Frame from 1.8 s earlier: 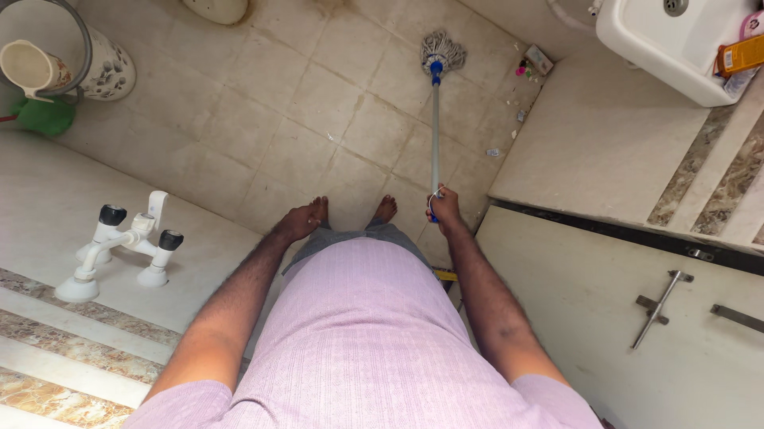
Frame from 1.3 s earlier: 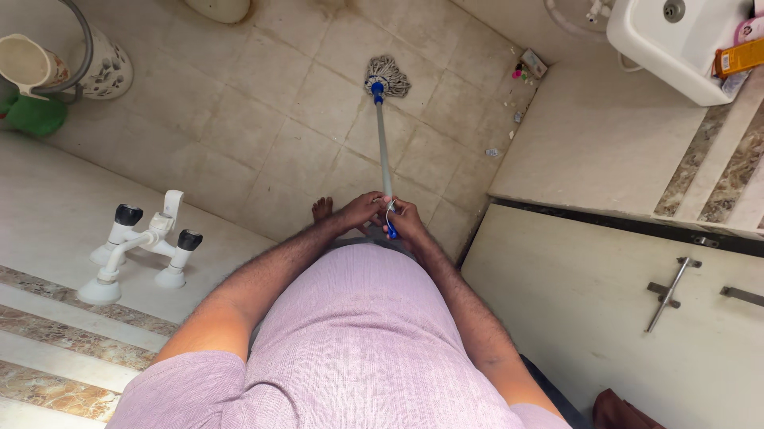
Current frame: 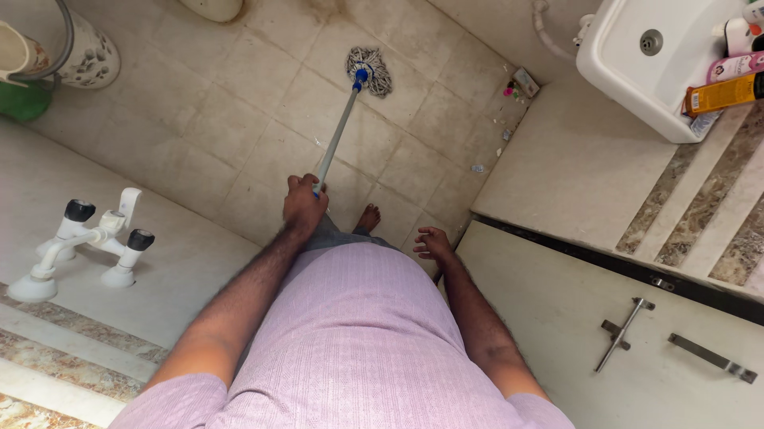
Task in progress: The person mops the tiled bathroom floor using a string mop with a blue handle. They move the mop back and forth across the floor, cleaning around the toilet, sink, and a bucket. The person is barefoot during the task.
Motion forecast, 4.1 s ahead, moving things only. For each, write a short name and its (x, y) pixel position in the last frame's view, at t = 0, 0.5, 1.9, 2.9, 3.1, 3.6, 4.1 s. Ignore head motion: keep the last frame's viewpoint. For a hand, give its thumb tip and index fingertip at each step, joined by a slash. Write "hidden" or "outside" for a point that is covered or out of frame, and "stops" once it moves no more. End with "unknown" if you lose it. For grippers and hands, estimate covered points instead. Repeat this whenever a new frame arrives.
string mop with blue-grey handle: (343, 124) (352, 39) (330, 150) (346, 24) (347, 40) (356, 82) (362, 60)
left hand: (323, 194)/(316, 181) (334, 87)/(331, 77) (304, 229)/(305, 228) (332, 79)/(331, 83) (331, 108)/(326, 103) (330, 159)/(331, 135) (364, 95)/(356, 99)
right hand: (420, 236)/(418, 228) (411, 237)/(411, 230) (423, 250)/(419, 241) (402, 233)/(401, 226) (398, 233)/(396, 226) (403, 247)/(402, 238) (413, 264)/(412, 255)

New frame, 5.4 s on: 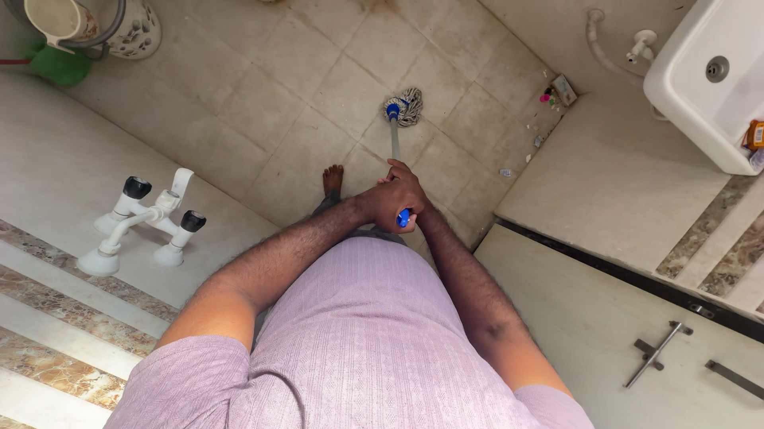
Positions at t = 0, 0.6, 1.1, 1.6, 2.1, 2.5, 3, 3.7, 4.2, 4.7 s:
string mop with blue-grey handle: (395, 145) (281, 139) (310, 163) (398, 116) (455, 70) (450, 59) outside outside (327, 38) (343, 184)
left hand: (408, 220)/(403, 217) (356, 177)/(346, 176) (392, 152)/(389, 153) (469, 147)/(461, 147) (471, 140)/(467, 136) (456, 129)/(454, 124) (490, 43)/(493, 31) outside (375, 56)/(368, 58) (398, 166)/(399, 171)
right hand: (383, 187)/(387, 185) (303, 169)/(317, 165) (340, 164)/(344, 162) (421, 143)/(423, 136) (439, 113)/(451, 110) (436, 103)/(443, 102) (464, 31)/(463, 34) outside (352, 79)/(346, 75) (380, 182)/(373, 182)

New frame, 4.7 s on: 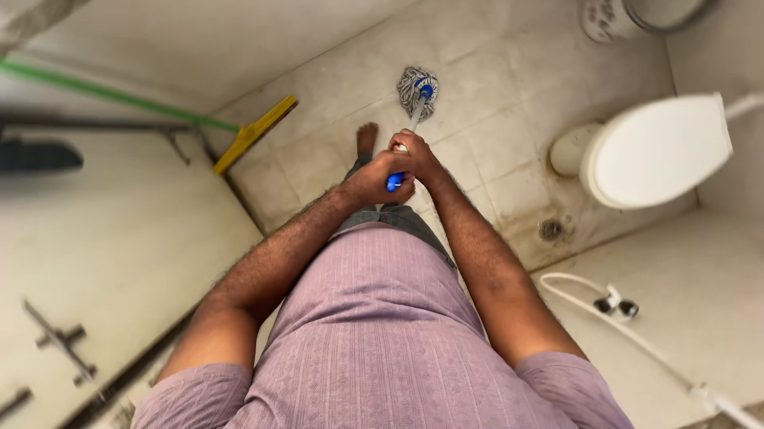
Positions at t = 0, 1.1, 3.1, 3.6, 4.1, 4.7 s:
string mop with blue-grey handle: (414, 119) (203, 76) hidden hidden (201, 36) (219, 23)
left hand: (410, 181)/(405, 180) (194, 63)/(190, 68) unknown
right hand: (390, 156)/(392, 149) (241, 103)/(239, 85) (394, 262)/(398, 255) (379, 232)/(383, 226) (371, 234)/(376, 228) (421, 246)/(425, 239)

